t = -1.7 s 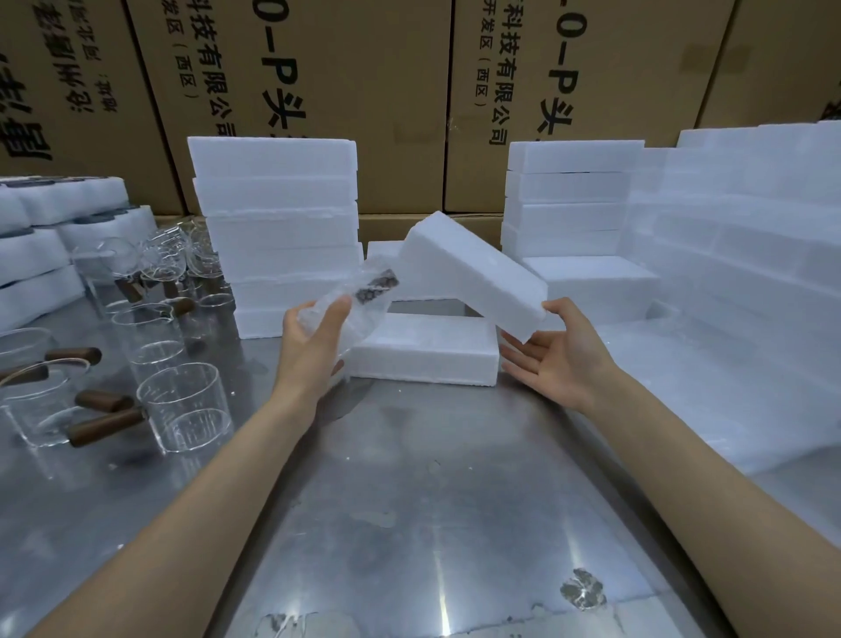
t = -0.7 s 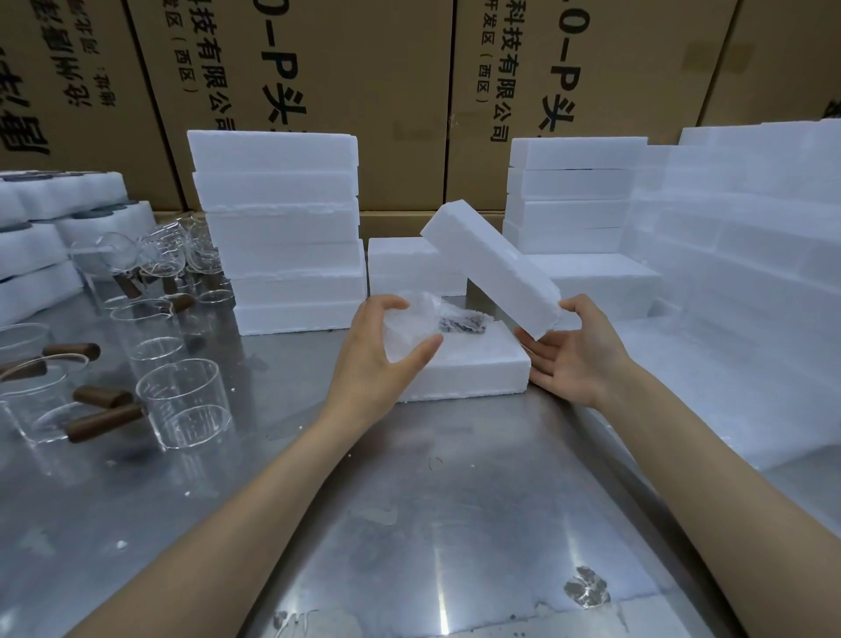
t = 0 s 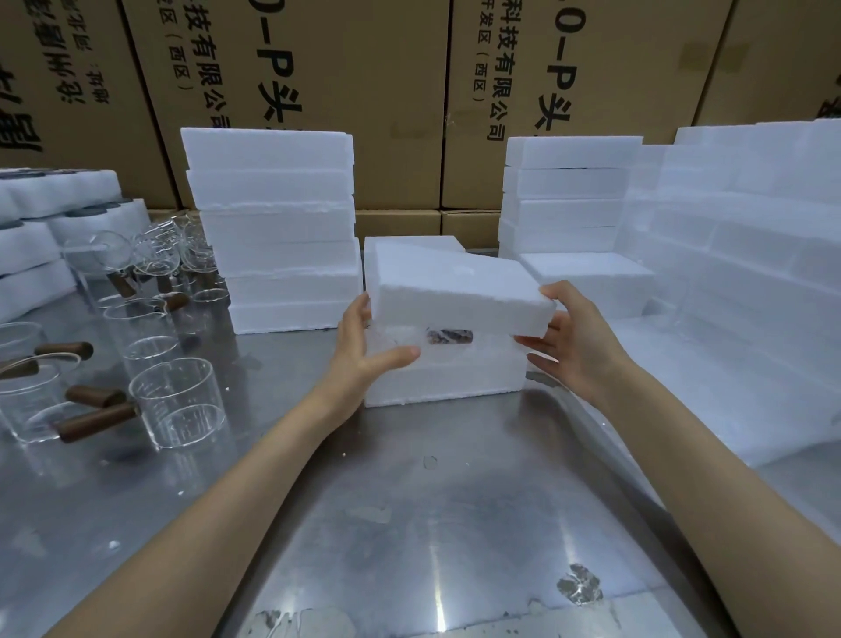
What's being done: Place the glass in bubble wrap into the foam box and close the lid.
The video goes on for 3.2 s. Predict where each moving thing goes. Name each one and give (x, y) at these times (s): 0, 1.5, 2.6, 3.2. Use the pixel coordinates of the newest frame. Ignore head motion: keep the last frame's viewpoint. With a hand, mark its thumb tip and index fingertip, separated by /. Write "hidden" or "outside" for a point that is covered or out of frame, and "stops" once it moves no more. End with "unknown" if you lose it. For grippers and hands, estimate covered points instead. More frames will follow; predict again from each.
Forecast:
white foam box base: (445, 371) (442, 379) (602, 246) (605, 261)
white foam box lid: (457, 289) (445, 329) (595, 215) (581, 224)
left hand: (425, 352)/(379, 292) (378, 324)/(396, 330) (529, 207)/(541, 222) (547, 264)/(525, 268)
right hand: (535, 296)/(515, 313) (509, 311)/(505, 330) (645, 195)/(640, 202) (575, 203)/(601, 205)

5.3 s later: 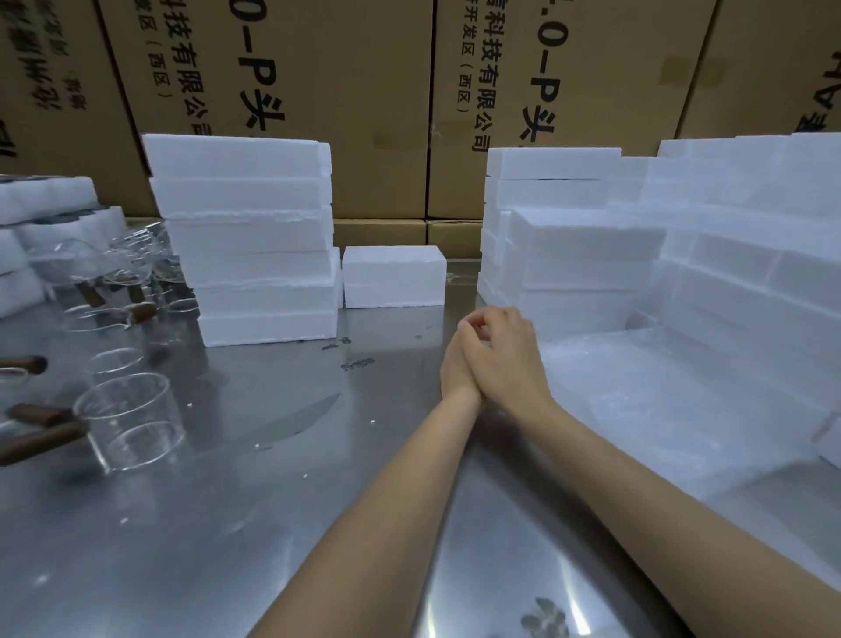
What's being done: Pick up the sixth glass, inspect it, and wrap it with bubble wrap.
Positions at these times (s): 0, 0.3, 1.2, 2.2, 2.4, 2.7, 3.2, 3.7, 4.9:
glass cup with wooden handle: (130, 421) (130, 421) (181, 407) (391, 397) (398, 402) (405, 398) (386, 400) (387, 411) (383, 426)
right hand: (465, 323)/(460, 323) (434, 350)/(429, 363) (428, 387)/(415, 401) (451, 335)/(445, 325) (436, 343)/(442, 389) (469, 335)/(453, 397) (453, 336)/(443, 392) (451, 337)/(437, 390) (448, 343)/(445, 403)

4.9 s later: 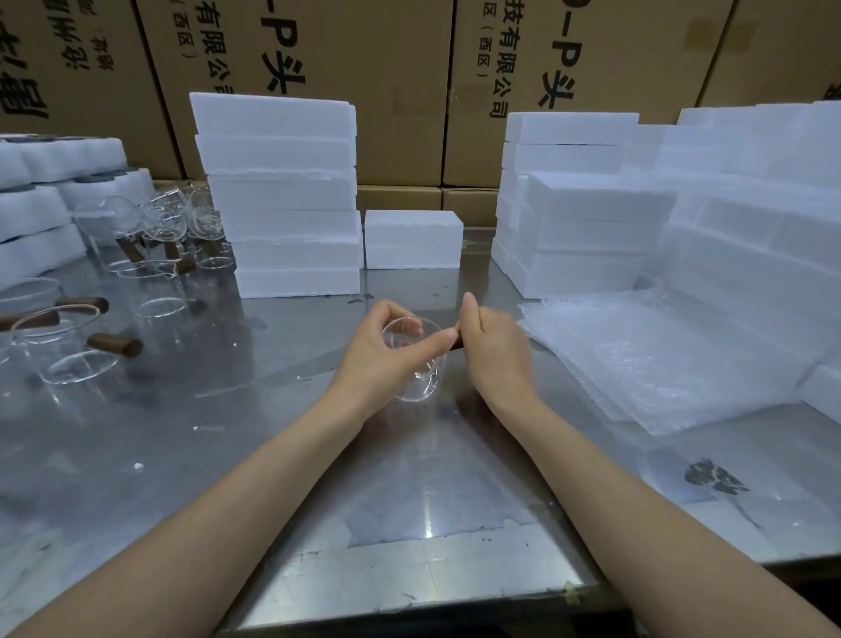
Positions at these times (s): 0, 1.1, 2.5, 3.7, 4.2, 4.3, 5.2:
glass cup with wooden handle: (413, 358) (426, 304) (421, 308) (422, 319) (387, 282) (397, 289) (411, 304)
left hand: (455, 331)/(422, 328) (458, 322)/(426, 262) (456, 332)/(420, 273) (452, 317)/(444, 289) (391, 276)/(391, 247) (402, 288)/(399, 253) (414, 333)/(413, 258)
right hand: (469, 292)/(465, 344) (465, 306)/(459, 353) (453, 318)/(455, 363) (419, 352)/(457, 356) (442, 290)/(431, 314) (440, 288)/(426, 304) (459, 280)/(449, 297)

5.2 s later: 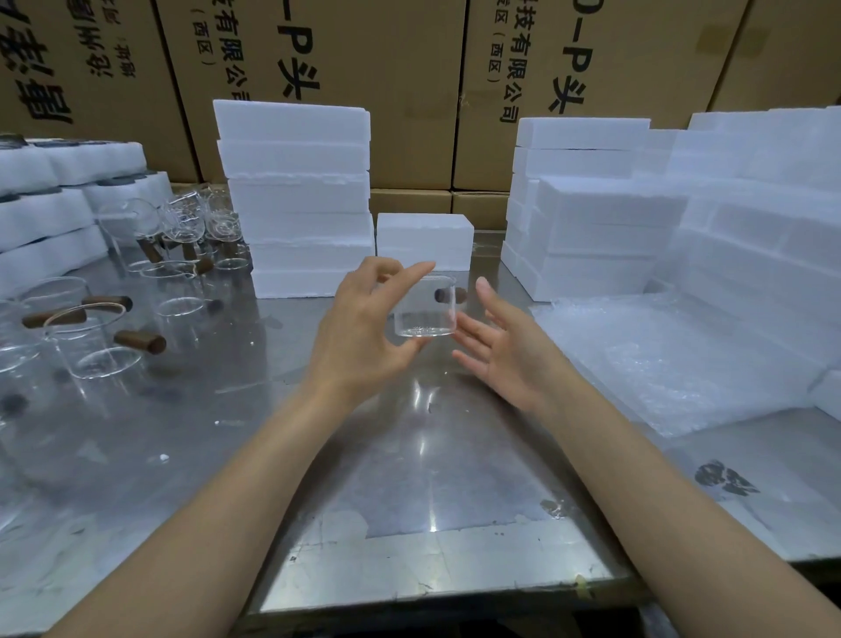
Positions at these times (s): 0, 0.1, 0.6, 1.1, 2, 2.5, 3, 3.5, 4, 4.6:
glass cup with wooden handle: (424, 305) (424, 307) (437, 288) (436, 301) (427, 296) (441, 283) (415, 296) (437, 313) (436, 337) (436, 340)
left hand: (427, 334)/(428, 261) (423, 331)/(430, 261) (436, 323)/(409, 251) (428, 323)/(426, 251) (423, 316)/(414, 248) (428, 279)/(402, 257) (416, 293)/(400, 269) (428, 298)/(423, 272) (427, 318)/(424, 300) (396, 297)/(407, 301)
right hand: (472, 282)/(461, 299) (446, 292)/(450, 301) (464, 290)/(432, 296) (429, 309)/(443, 295) (414, 319)/(442, 289) (450, 296)/(436, 300) (466, 276)/(456, 290) (499, 288)/(480, 291) (491, 315)/(470, 328) (572, 355)/(584, 342)

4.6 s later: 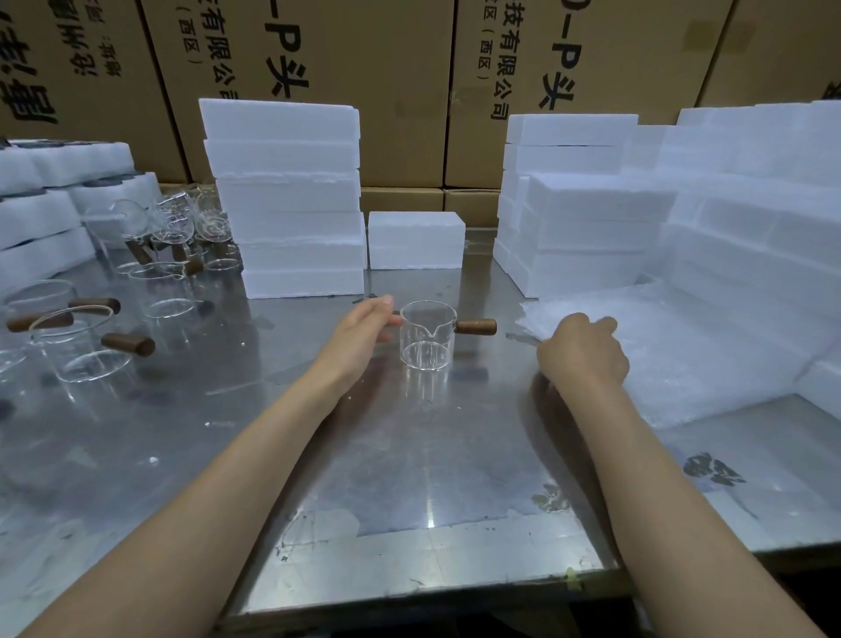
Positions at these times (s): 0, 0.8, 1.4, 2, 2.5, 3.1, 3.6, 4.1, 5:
glass cup with wooden handle: (427, 335) (427, 335) (427, 335) (430, 335) (438, 323) (430, 303) (414, 328) (412, 326) (406, 306)
bubble wrap bag: (653, 350) (450, 255) (340, 321) (315, 330) (323, 333) (334, 335) (357, 326) (387, 304) (427, 318)
left hand: (387, 295)/(398, 299) (435, 285)/(440, 302) (282, 303)/(274, 312) (383, 331)/(373, 315) (363, 335)/(368, 336) (374, 333)/(373, 339) (372, 297)/(372, 299) (431, 303)/(438, 293) (333, 254)/(321, 236)
right hand: (563, 350)/(574, 337) (426, 297)/(432, 299) (489, 301)/(484, 309) (474, 309)/(474, 327) (490, 303)/(467, 336) (474, 294)/(451, 322) (456, 299)/(456, 333) (442, 300)/(439, 319) (471, 340)/(472, 326)

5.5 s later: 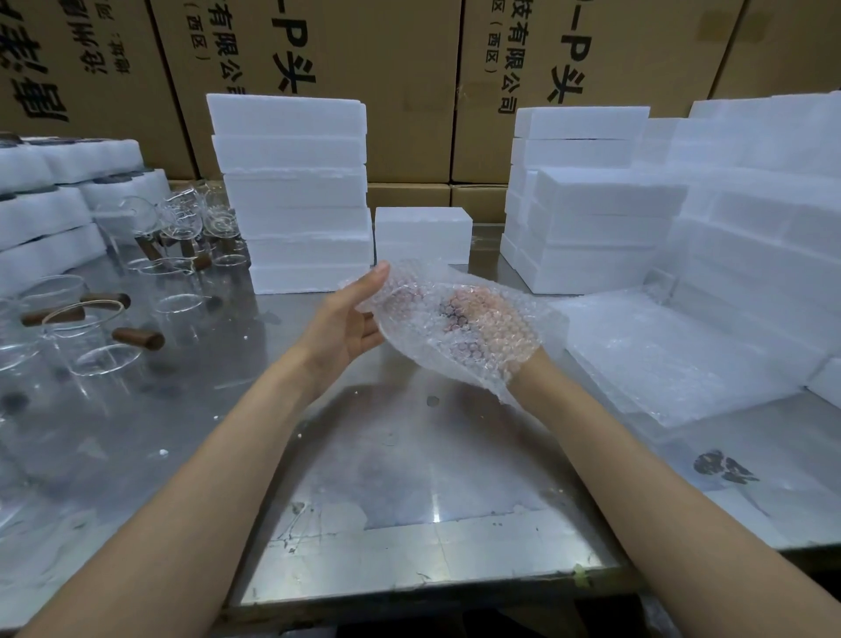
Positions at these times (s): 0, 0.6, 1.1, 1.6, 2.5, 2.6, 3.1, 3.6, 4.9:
glass cup with wooden handle: (423, 301) (435, 302) (429, 320) (417, 314) (423, 311) (426, 327) (431, 341) (426, 345) (412, 348)
bubble wrap bag: (460, 322) (477, 318) (478, 327) (458, 308) (458, 257) (457, 277) (444, 316) (428, 321) (414, 344)
left hand: (391, 268)/(415, 274) (391, 316)/(411, 264) (438, 358)/(427, 277) (442, 345)/(424, 303) (448, 353)/(441, 323) (448, 364)/(441, 324) (454, 379)/(449, 321) (451, 332)/(448, 310) (419, 311)/(405, 331)

